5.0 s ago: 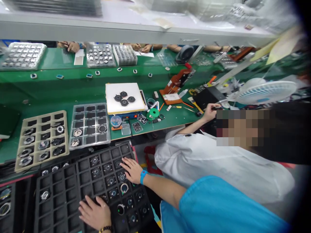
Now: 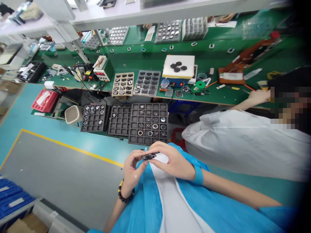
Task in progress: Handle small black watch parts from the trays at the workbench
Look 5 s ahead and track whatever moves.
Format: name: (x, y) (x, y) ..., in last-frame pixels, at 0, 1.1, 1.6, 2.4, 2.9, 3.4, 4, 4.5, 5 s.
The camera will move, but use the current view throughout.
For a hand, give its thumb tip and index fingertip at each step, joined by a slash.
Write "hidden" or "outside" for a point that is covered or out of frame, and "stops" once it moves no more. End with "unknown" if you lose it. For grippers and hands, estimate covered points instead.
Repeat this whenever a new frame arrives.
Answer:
black round watch case: (149, 157) (161, 152) (167, 150) (156, 157) (97, 195) (67, 193) (83, 198) outside hidden
left hand: (147, 160)/(146, 156) (158, 157)/(158, 152) (165, 155)/(164, 150) (153, 165)/(152, 160) (95, 201)/(97, 197) (64, 197)/(71, 188) (79, 199)/(95, 188) (129, 232)/(142, 216) unknown
right hand: (150, 160)/(145, 154) (164, 155)/(160, 148) (171, 153)/(166, 147) (158, 158)/(152, 155) (92, 201)/(88, 196) (63, 195)/(60, 192) (75, 206)/(79, 196) outside outside

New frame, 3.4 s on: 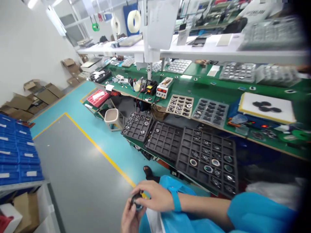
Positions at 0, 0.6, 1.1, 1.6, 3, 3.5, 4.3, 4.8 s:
black round watch case: (138, 201) (169, 223) outside hidden hidden hidden hidden hidden
left hand: (133, 204)/(135, 195) (160, 220)/(171, 214) outside unknown
right hand: (137, 201)/(131, 194) outside/(166, 217) outside unknown

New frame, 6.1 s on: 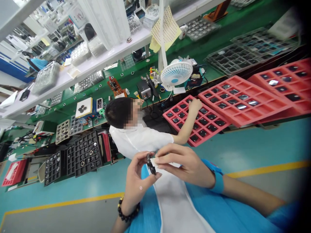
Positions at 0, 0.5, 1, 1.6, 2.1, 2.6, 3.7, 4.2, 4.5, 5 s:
black round watch case: (151, 164) (152, 166) (153, 168) (153, 166) (154, 165) (153, 165) (155, 166) (156, 167) (159, 167) (161, 164)
flat white-tipped scraper tool: (157, 162) (158, 165) (158, 164) (157, 157) (159, 155) (160, 166) (159, 166) (161, 164) (162, 152) (167, 163)
left hand: (161, 174)/(150, 155) (162, 176)/(151, 157) (162, 177)/(151, 158) (164, 177)/(152, 157) (160, 178)/(153, 156) (165, 179)/(153, 155) (166, 180)/(153, 156) (168, 181)/(155, 157) (170, 180)/(157, 157) (173, 176)/(160, 154)
right hand: (159, 167)/(155, 163) (160, 168)/(156, 165) (160, 168)/(157, 166) (160, 161)/(156, 157) (163, 159)/(160, 155) (163, 170)/(160, 166) (162, 169)/(159, 166) (164, 168)/(161, 166) (165, 157)/(163, 154) (172, 164)/(168, 160)

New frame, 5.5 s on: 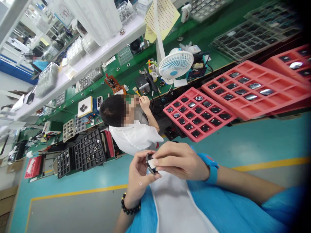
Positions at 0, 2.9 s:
black round watch case: (151, 164) outside
right hand: (158, 163)/(154, 160) outside

